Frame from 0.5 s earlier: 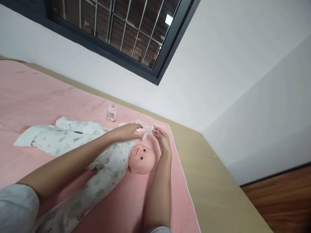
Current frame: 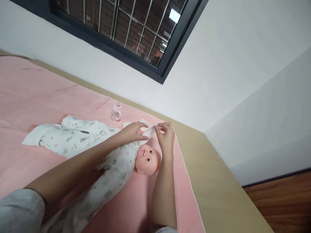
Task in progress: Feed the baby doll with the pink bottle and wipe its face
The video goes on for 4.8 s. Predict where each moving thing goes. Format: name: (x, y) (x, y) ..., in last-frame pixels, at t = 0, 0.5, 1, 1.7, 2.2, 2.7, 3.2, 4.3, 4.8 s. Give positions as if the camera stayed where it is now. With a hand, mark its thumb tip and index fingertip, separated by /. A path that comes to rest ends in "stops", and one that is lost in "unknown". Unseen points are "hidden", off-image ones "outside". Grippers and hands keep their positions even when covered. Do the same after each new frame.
white wipe: (149, 131) (147, 131) (135, 136) (140, 143) (139, 145) (138, 150) (139, 153) (140, 150) (139, 148)
left hand: (148, 137)/(148, 127) (148, 132)/(149, 129) (143, 133)/(136, 134) (139, 142)/(138, 145) (136, 143)/(136, 149) (131, 145)/(133, 152) (131, 147)/(133, 154) (134, 146)/(140, 155) (133, 145)/(140, 153)
right hand: (155, 125)/(155, 125) (159, 124)/(157, 128) (153, 128)/(151, 128) (153, 134)/(152, 135) unknown

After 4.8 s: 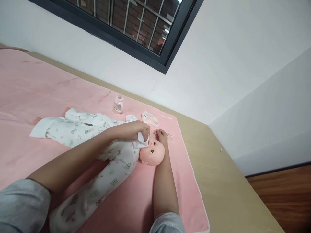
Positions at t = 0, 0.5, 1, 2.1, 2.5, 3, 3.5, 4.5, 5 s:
clear bottle cap: (170, 137) (170, 137) (170, 137) (170, 137) (170, 137) (170, 137) (170, 137) (174, 131) (170, 136)
white wipe: (142, 140) (143, 137) (141, 140) (147, 124) (159, 131) (158, 130) (149, 111) (152, 117) (152, 117)
left hand: (137, 137)/(144, 145) (135, 132)/(145, 140) (135, 137)/(143, 147) (142, 117)/(149, 115) (126, 95)/(130, 94) (97, 81)/(100, 81) (99, 81)/(102, 83) (109, 90)/(112, 90) (109, 97)/(109, 90)
right hand: (156, 130)/(157, 131) (157, 130)/(157, 131) (156, 129)/(156, 130) (153, 123)/(155, 123) (163, 127)/(163, 121) (161, 125)/(158, 123) (155, 114)/(151, 107) (172, 129)/(174, 127) (169, 137)/(176, 133)

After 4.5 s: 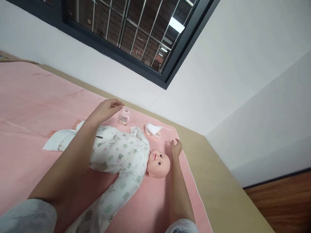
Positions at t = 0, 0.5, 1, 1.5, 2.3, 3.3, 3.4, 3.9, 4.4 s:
pink baby bottle: (124, 116) (124, 116) (126, 116) (125, 117) (150, 127) (154, 137) (154, 137) (158, 138) (175, 142)
clear bottle cap: (174, 142) (171, 147) (170, 147) (170, 146) (171, 132) (162, 130) (162, 130) (163, 131) (182, 138)
left hand: (123, 107)/(124, 106) (120, 112)/(119, 105) (127, 119)/(126, 107) (129, 118)/(127, 113) (148, 133)/(153, 118) (153, 144)/(158, 121) (153, 144)/(159, 122) (157, 146)/(162, 124) (137, 212)/(154, 205)
right hand: (174, 141)/(176, 139) (171, 149)/(177, 144) (170, 150)/(176, 144) (171, 150)/(176, 144) (170, 134)/(174, 126) (154, 148)/(168, 122) (153, 149)/(167, 122) (150, 148)/(169, 123) (172, 141)/(185, 136)

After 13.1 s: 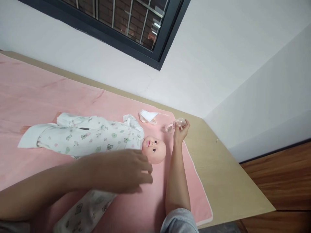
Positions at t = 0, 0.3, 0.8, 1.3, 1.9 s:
pink baby bottle: (174, 126) (164, 117) (138, 122) stops
clear bottle cap: (181, 122) (177, 112) (151, 115) (151, 120) (152, 122)
left hand: (143, 185)/(144, 183) (142, 126)/(145, 124) (143, 132)/(145, 112) (136, 130)/(144, 123) (134, 130)/(144, 120)
right hand: (177, 122)/(185, 119) (173, 115)/(181, 105) (144, 124)/(153, 103) (144, 126)/(150, 112) (146, 129)/(151, 114)

